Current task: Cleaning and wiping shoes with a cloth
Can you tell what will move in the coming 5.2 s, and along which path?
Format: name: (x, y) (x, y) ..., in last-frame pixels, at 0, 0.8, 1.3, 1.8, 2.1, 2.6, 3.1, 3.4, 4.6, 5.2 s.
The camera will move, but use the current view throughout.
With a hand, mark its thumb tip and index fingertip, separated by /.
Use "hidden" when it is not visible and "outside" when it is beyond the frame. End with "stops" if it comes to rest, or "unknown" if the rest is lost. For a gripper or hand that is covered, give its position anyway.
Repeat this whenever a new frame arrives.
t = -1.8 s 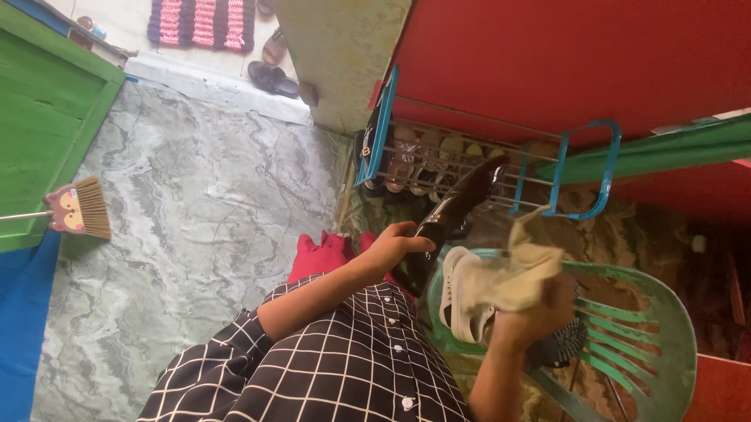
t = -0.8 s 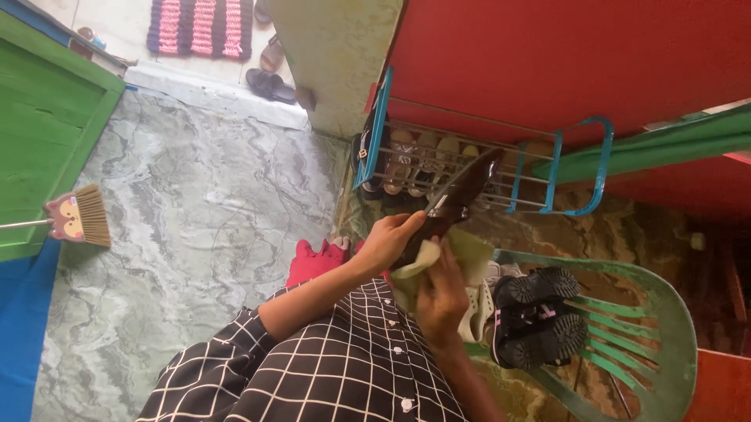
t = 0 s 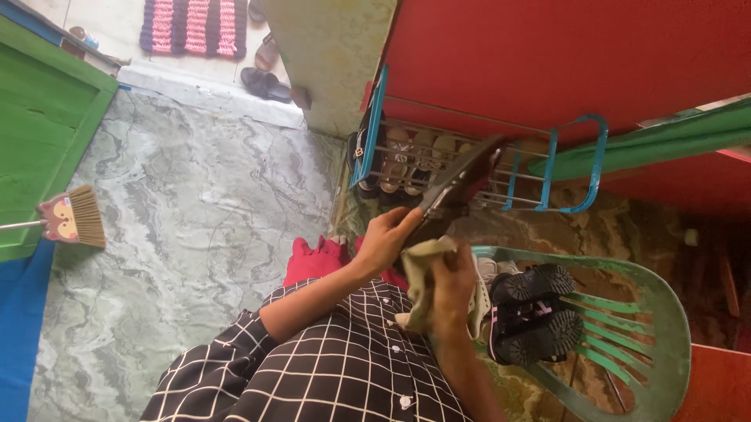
glossy dark buckle shoe: (452, 195) (455, 192) (445, 189) (457, 199) (442, 194) (444, 185) (425, 234) (422, 242) (415, 231) (405, 253)
beige cloth: (422, 275) (419, 277) (413, 280) (435, 293) (410, 283) (420, 282) (429, 281) (432, 289) (430, 301) (436, 298)
left hand: (417, 211)/(420, 219) (421, 215)/(420, 216) (413, 206)/(419, 215) (427, 222)/(425, 225) (412, 200)/(423, 210) (412, 207)/(426, 216) (410, 213)/(431, 240) (412, 232)/(426, 236) (420, 186)/(424, 190) (425, 193)/(427, 197)
right hand: (437, 248)/(443, 238) (425, 249)/(431, 244) (418, 252)/(422, 243) (453, 222)/(448, 221) (393, 258)/(414, 240) (420, 239)/(425, 239) (420, 274)/(426, 259) (437, 250)/(437, 261) (419, 237)/(424, 234) (418, 242)/(418, 234)

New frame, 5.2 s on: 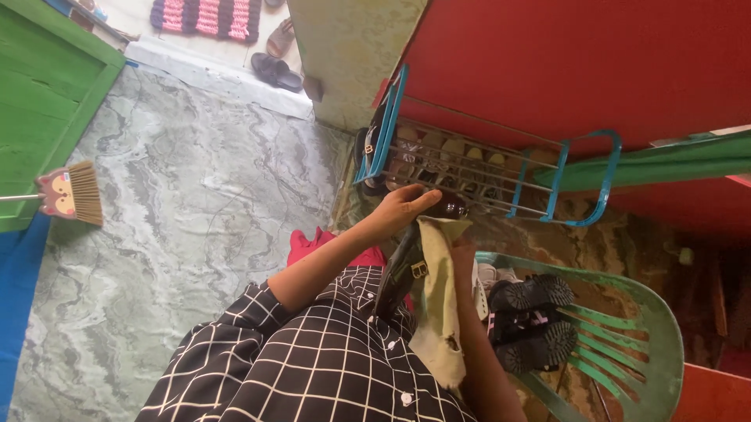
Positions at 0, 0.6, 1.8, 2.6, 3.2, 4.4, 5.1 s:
glossy dark buckle shoe: (411, 252) (415, 241) (432, 239) (417, 219) (412, 219) (408, 246) (404, 245)
beige cloth: (439, 299) (438, 307) (471, 288) (411, 302) (394, 296) (426, 272) (411, 275)
left hand: (436, 193)/(436, 197) (429, 189)/(439, 190) (410, 227)/(436, 245) (396, 220)/(414, 241) (387, 211)/(403, 228) (401, 225)/(412, 250) (394, 228)/(402, 249)
right hand: (425, 242)/(425, 234) (420, 250)/(417, 239) (422, 240)/(423, 240) (401, 237)/(404, 247) (380, 239)/(399, 235) (423, 268)/(415, 246) (410, 271)/(409, 252)

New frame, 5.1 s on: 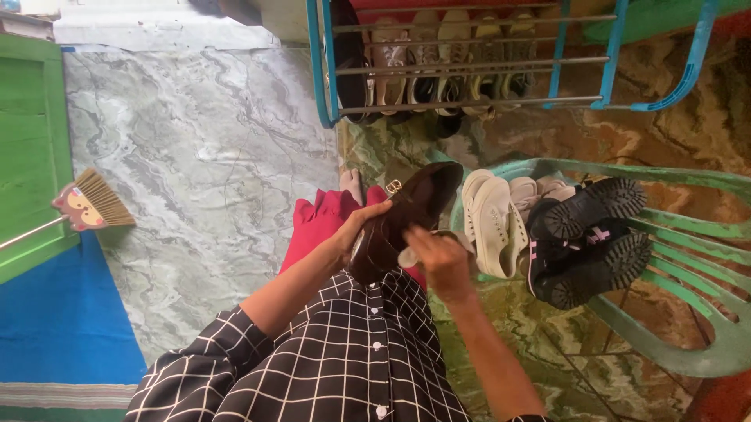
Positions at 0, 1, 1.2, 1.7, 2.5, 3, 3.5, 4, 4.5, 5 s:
glossy dark buckle shoe: (405, 220) (395, 244) (398, 242) (399, 246) (394, 233) (393, 196) (392, 137) (370, 65) (364, 65) (375, 66)
beige cloth: (420, 254) (481, 237) (445, 261) (450, 264) (456, 293) (399, 282) (358, 230) (350, 225) (342, 221) (334, 216)
left hand: (387, 204)/(405, 223) (383, 218)/(411, 250) (387, 217)/(414, 249) (390, 218)/(419, 248) (362, 196)/(378, 201) (370, 190)/(373, 186) (377, 175)/(377, 163) (349, 142)/(345, 123) (352, 143)/(346, 125) (346, 198)/(351, 165)
right hand: (418, 248)/(413, 227) (471, 227)/(465, 214) (431, 250)/(427, 236) (433, 255)/(432, 242) (455, 273)/(445, 261) (389, 246)/(393, 238) (376, 186)/(385, 188) (364, 129)/(369, 124) (357, 127)/(359, 120) (361, 162)/(364, 157)

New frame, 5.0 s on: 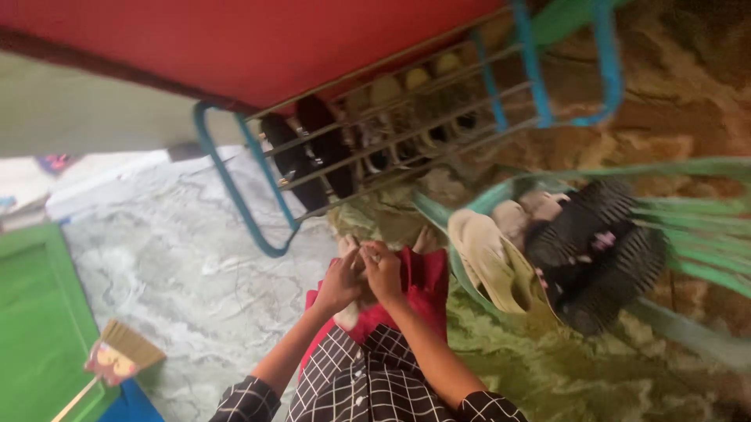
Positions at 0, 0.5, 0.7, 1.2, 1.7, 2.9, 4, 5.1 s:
beige cloth: (350, 307) (436, 336) (484, 342) (514, 365) (538, 365) (606, 369) (486, 328) (593, 392)
black chunky loafer: (583, 225) (583, 225) (583, 225) (626, 240) (606, 224) (462, 345) (443, 378) (451, 291)
left hand: (358, 284)/(356, 248) (450, 327)/(440, 316) (478, 328)/(470, 313) (580, 278)/(562, 230) (573, 252)/(554, 227) (425, 335)/(460, 330) (448, 357)/(454, 319) (439, 341)/(437, 282)
right hand: (363, 247)/(366, 240) (464, 291)/(467, 295) (514, 312)/(507, 306) (523, 365)/(531, 342) (539, 367)/(537, 354) outside/(577, 410) (470, 397)/(453, 389) (644, 380)/(620, 347)

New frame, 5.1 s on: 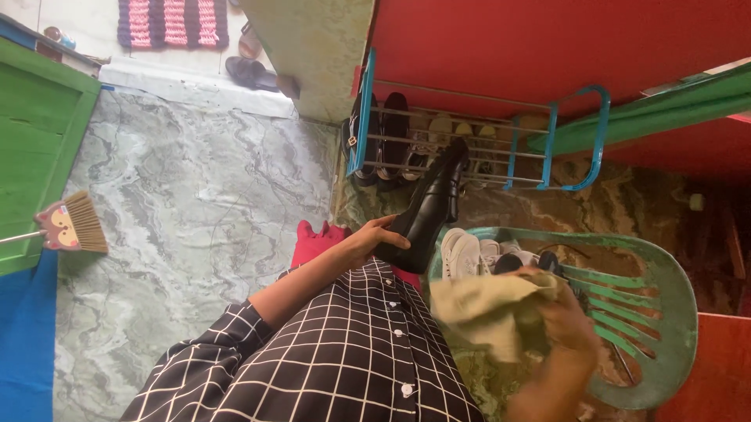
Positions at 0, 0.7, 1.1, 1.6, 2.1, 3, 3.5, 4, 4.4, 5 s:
beige cloth: (493, 307) (450, 252) (505, 237) (447, 205) (439, 225) (461, 204) (451, 211) (438, 207) (432, 212) (466, 236)
black chunky loafer: (426, 211) (428, 209) (414, 220) (397, 249) (411, 221) (419, 219) (422, 199) (413, 187) (403, 195) (417, 202)
left hand: (403, 246)/(410, 221) (396, 266)/(400, 222) (380, 254)/(392, 225) (393, 253)/(402, 230) (399, 231)/(400, 228) (405, 220)/(404, 228) (407, 214)/(405, 217) (398, 200)/(405, 215) (395, 201)/(413, 213) (389, 195)/(419, 222)
right hand: (525, 295)/(517, 274) (464, 224)/(468, 215) (529, 236)/(553, 242) (411, 234)/(412, 215) (400, 252)/(406, 244) (430, 222)/(430, 205) (417, 236)/(417, 213) (402, 230)/(405, 212) (405, 256)/(401, 245) (478, 246)/(488, 241)

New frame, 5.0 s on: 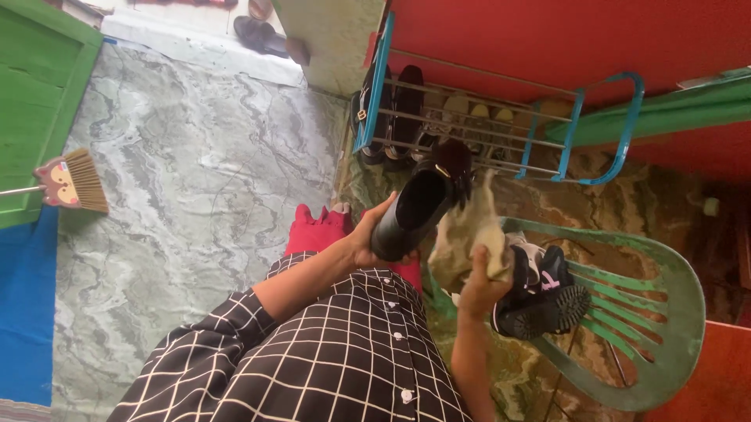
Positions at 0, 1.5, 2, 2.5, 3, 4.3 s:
beige cloth: (472, 237) (488, 233) (475, 190) (481, 195) (484, 205) (499, 204)
black chunky loafer: (422, 202) (413, 209) (419, 243) (424, 245) (425, 247) (437, 263)
left hand: (394, 192)/(424, 223) (386, 207)/(417, 241) (400, 234)/(417, 256) (405, 240)/(401, 250) (419, 260)/(408, 235) (436, 246)/(435, 264)
right hand: (484, 248)/(494, 243) (492, 250)/(495, 248) (474, 222)/(483, 203) (483, 240)/(493, 215) (464, 243)/(484, 215) (535, 194)/(529, 196)

